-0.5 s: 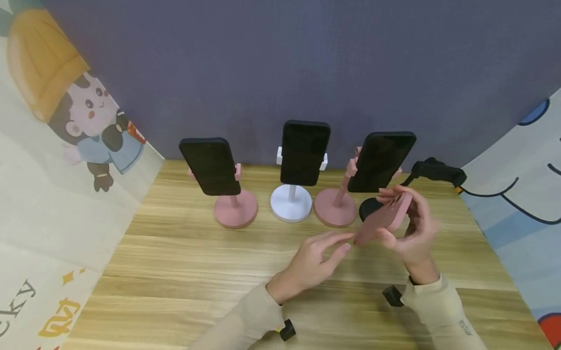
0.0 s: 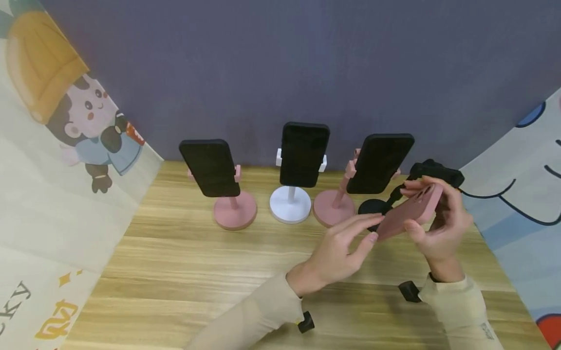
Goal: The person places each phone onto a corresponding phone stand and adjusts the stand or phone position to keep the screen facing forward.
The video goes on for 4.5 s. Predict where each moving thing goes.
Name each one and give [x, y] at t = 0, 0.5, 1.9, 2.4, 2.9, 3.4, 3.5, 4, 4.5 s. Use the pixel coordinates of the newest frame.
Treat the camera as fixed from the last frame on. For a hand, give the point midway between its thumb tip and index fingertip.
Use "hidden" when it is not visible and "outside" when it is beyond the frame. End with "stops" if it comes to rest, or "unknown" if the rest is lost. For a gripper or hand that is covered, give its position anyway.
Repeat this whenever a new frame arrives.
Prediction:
phone in pink case: [408, 213] [437, 199] [459, 186] [461, 181] [461, 179] [462, 177] [462, 177] [465, 174] [467, 171]
left hand: [384, 229] [419, 200] [439, 177] [438, 177] [440, 179] [442, 179] [444, 180] [441, 182] [435, 180]
right hand: [419, 198] [454, 183] [471, 164] [471, 158] [469, 155] [470, 152] [471, 151] [475, 146] [472, 145]

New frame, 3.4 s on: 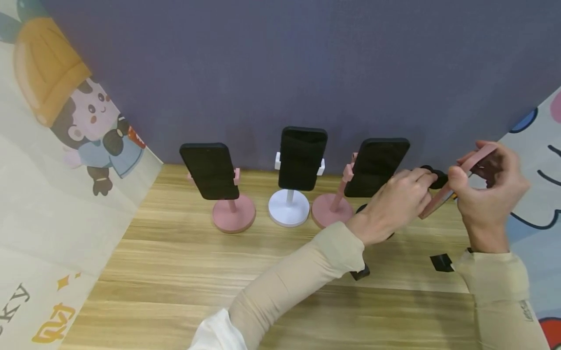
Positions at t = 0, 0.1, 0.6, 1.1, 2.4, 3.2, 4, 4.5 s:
left hand: [438, 183] [440, 184] [437, 185] [431, 184] [429, 182] [433, 189] [394, 236] [370, 243]
right hand: [465, 156] [466, 155] [469, 150] [467, 149] [461, 144] [467, 144] [463, 145] [459, 155]

